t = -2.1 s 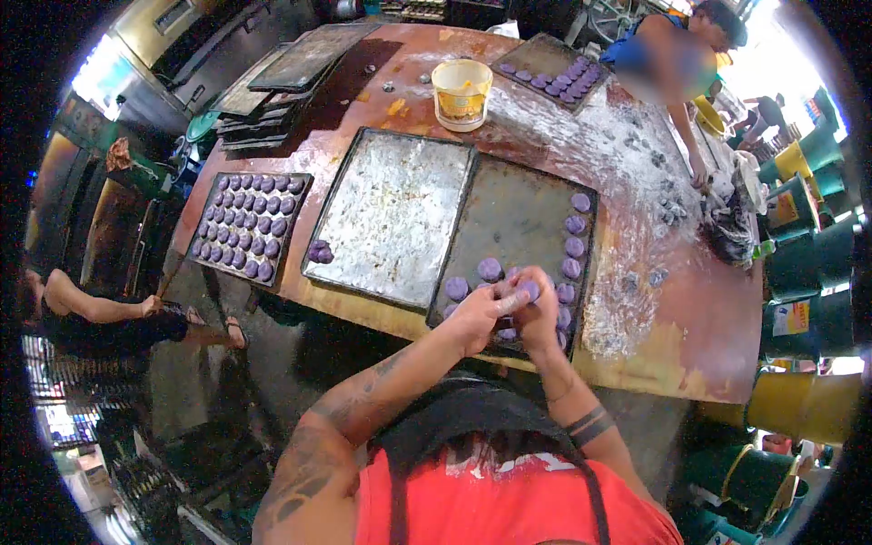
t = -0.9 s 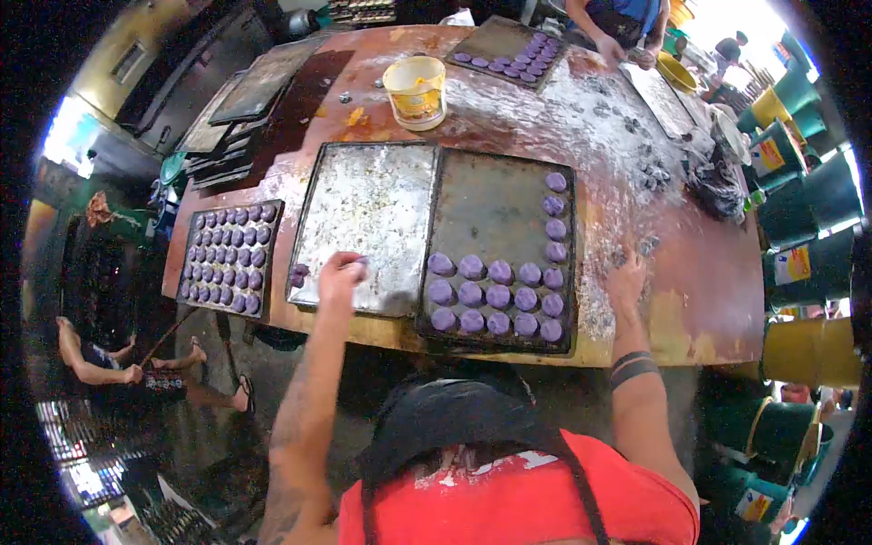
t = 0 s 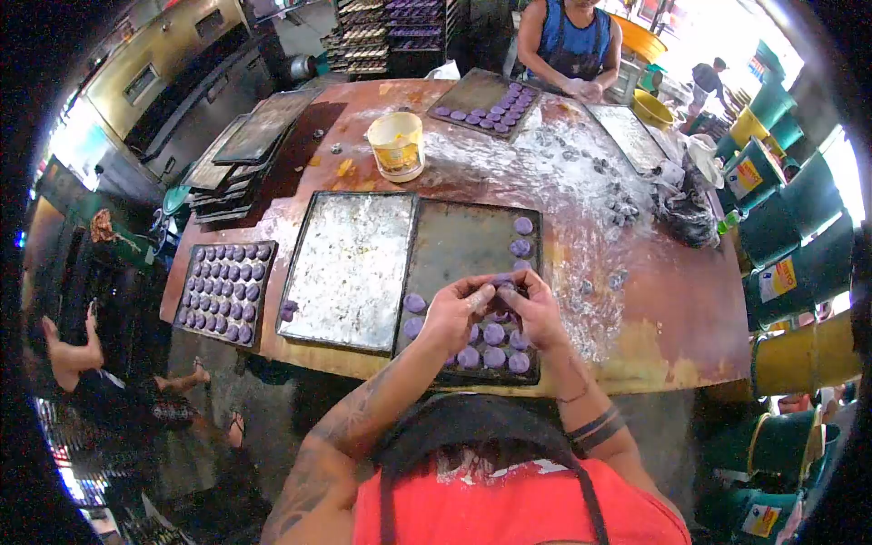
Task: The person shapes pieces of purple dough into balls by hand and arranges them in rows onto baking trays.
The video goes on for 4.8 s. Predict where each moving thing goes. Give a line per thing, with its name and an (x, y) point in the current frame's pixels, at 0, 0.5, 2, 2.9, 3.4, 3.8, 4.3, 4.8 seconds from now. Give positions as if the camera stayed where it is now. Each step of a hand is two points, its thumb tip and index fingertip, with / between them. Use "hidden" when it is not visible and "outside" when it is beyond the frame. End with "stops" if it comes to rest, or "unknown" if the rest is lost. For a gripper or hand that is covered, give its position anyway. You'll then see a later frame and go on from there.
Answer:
purple dough ball: (500, 285) (483, 275) (497, 288) stops
purple dough ball: hidden hidden (312, 298) (460, 298) (469, 282) (471, 307) (486, 273) (497, 266)
left hand: (490, 291)/(490, 282) (483, 283)/(485, 272) (325, 304)/(320, 302) (458, 297)/(458, 287) (464, 288)/(465, 277) (472, 304)/(483, 299) (469, 299)/(473, 264) (427, 316)/(431, 309)
right hand: (500, 294)/(499, 279) (502, 299)/(497, 279) (585, 312)/(590, 297) (465, 307)/(463, 284) (476, 289)/(474, 274) (470, 320)/(466, 294) (492, 272)/(493, 267) (545, 249)/(545, 241)

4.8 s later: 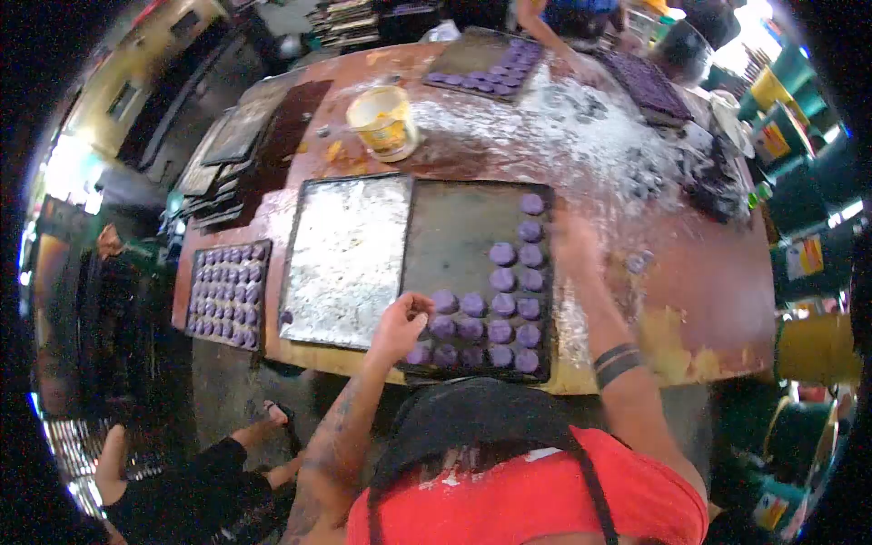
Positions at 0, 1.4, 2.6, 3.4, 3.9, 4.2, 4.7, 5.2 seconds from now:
silver baking tray: (347, 259) (347, 259) (347, 259) (347, 259) (347, 259) (350, 259) (323, 253) (287, 200)
purple dough ball: (286, 316) (473, 282) (494, 246) (501, 231) stops
left hand: (425, 316)/(429, 307) (464, 289)/(467, 273) (482, 272)/(472, 250) (362, 320)/(359, 314) (342, 336)/(354, 333) (345, 329)/(355, 329) (296, 329)/(296, 319) (245, 380)/(243, 352)
right hand: (555, 234)/(555, 223) (473, 286)/(474, 273) (497, 247)/(500, 232) (642, 300)/(647, 284) (614, 346)/(626, 329) (609, 347)/(623, 332) (610, 341)/(626, 329) (627, 270)/(622, 262)

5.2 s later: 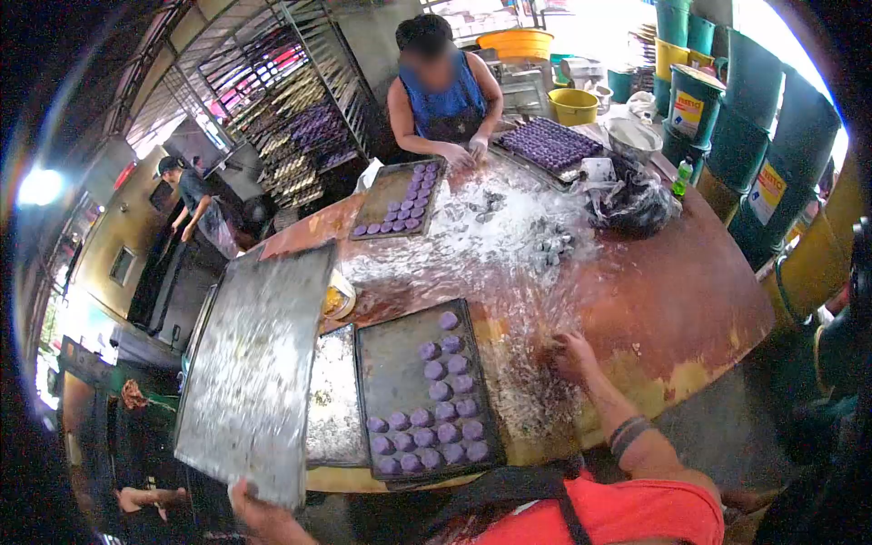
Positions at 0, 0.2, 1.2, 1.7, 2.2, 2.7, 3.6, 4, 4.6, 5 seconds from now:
silver baking tray: (256, 368) (372, 271) (517, 222) (517, 226) (517, 230) (517, 232) (520, 232) (517, 222) (443, 320) (325, 449)
pile of purple dough pieces: hidden hidden hidden hidden hidden hidden (513, 221) (511, 210) (423, 296) (303, 432)
left hand: (244, 481)/(243, 466) (328, 345)/(332, 335) (501, 252)/(502, 255) (502, 266)/(498, 273) (513, 280)/(513, 279) (515, 284)/(511, 281) (519, 284)/(510, 281) (524, 258)/(519, 256) (388, 412)/(394, 405) (316, 525)/(305, 508)
right hand: (557, 337)/(554, 331) (543, 339)/(544, 320) (592, 361)/(607, 325) (589, 359)/(604, 323) (596, 352)/(602, 326) (605, 347)/(600, 324) (592, 360)/(603, 317) (590, 364)/(601, 314) (615, 352)/(603, 319) (586, 359)/(596, 346)

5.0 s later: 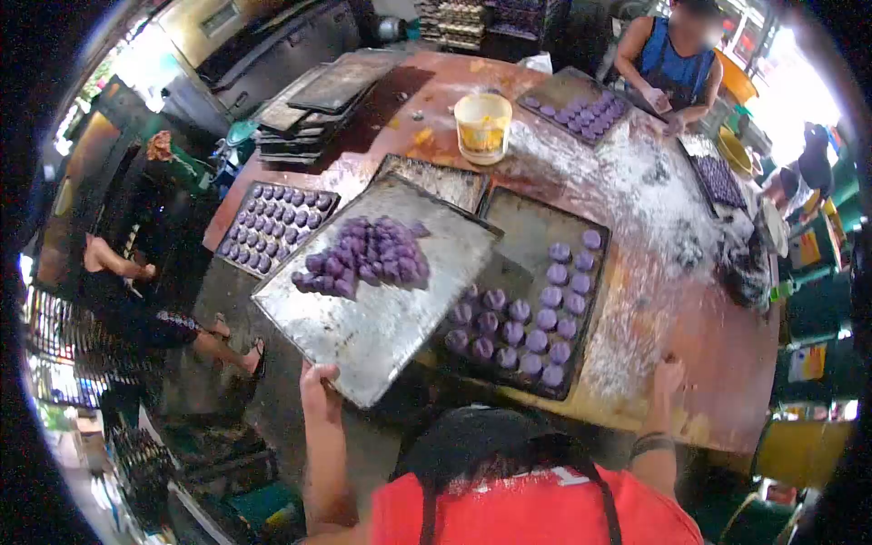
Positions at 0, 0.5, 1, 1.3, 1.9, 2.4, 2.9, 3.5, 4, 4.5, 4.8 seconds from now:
silver baking tray: (377, 286) (371, 273) (390, 259) stops
purple dough ball: hidden (490, 234) (479, 238) (532, 275) (535, 299) (538, 278) (513, 270) (503, 309) (523, 294) stops
left hand: (330, 374)/(321, 346) (344, 347)/(336, 322) (399, 319)/(396, 308) (483, 301)/(483, 296) (533, 299)/(532, 285) (536, 276)/(540, 265) (515, 276)/(515, 260) (503, 313)/(498, 301) (487, 309)/(483, 294) (441, 351)/(435, 339) (455, 359)/(444, 344)
right hand: (654, 357)/(665, 352) (612, 325)/(631, 318) (478, 242)/(480, 236) (534, 293)/(533, 267) (547, 308)/(549, 295) (543, 285)/(545, 275) (522, 293)/(525, 266) (508, 320)/(513, 310) (513, 331)/(524, 286) (692, 259)/(704, 264) (683, 214)/(696, 215)

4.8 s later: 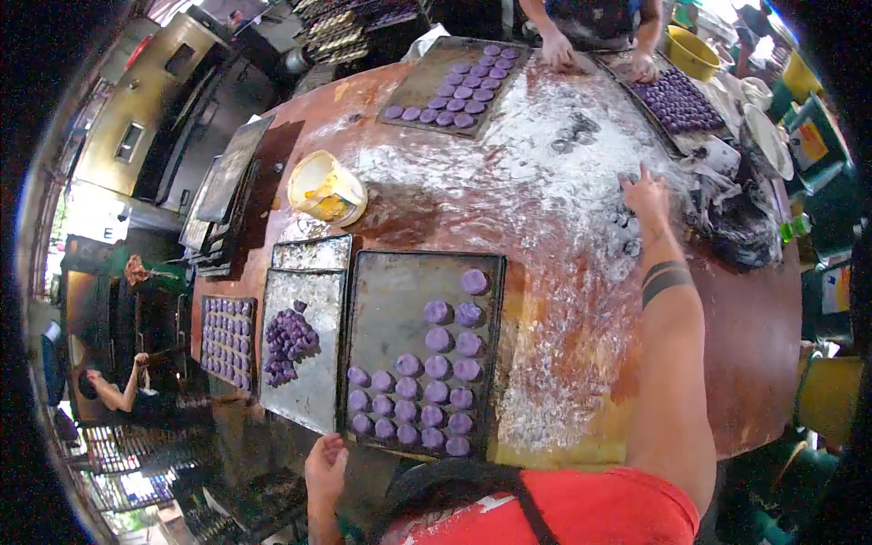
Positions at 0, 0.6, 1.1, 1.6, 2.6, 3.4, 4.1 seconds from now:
pile of purple dough pieces: (289, 343) (289, 343) (289, 343) (289, 343) (276, 362) (292, 355) (290, 355)
left hand: (346, 453)/(337, 439) (362, 409)/(358, 399) (314, 340)/(313, 335) (290, 371)/(287, 361) (277, 347)/(280, 325) (265, 326)/(264, 314) (273, 356)/(258, 334)
right hand: (624, 177)/(647, 168) (571, 359)/(577, 341) (525, 422)/(524, 418) (448, 409)/(453, 410) (280, 361)/(286, 335) (317, 334)/(325, 308) (310, 341)/(309, 316)

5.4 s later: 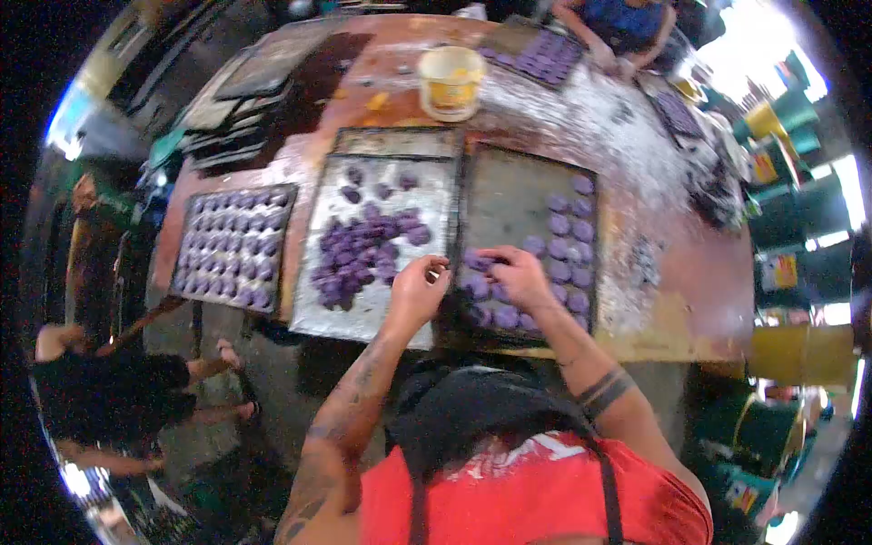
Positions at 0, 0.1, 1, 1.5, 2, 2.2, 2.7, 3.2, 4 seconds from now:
purple dough ball: (480, 260) (490, 264) (558, 258) (587, 245) (600, 220) (584, 209) (598, 215) (566, 178) (573, 177)
floured dark filling piece: hidden hidden hidden hidden hidden hidden hidden (577, 253) (601, 243)
left hand: (448, 275)/(443, 263) (480, 273)/(476, 265) (550, 264)/(547, 247) (576, 245)/(574, 231) (588, 223)/(586, 211) (566, 206)/(558, 196) (580, 226)/(577, 223) (544, 223)/(522, 198) (535, 265)/(529, 260)
right hand: (491, 269)/(484, 258) (487, 274)/(482, 252) (600, 263)/(599, 251) (590, 249)/(596, 227) (602, 220)/(602, 204) (590, 231)/(587, 206) (566, 235)/(572, 211) (565, 177)/(567, 170) (596, 254)/(595, 234)

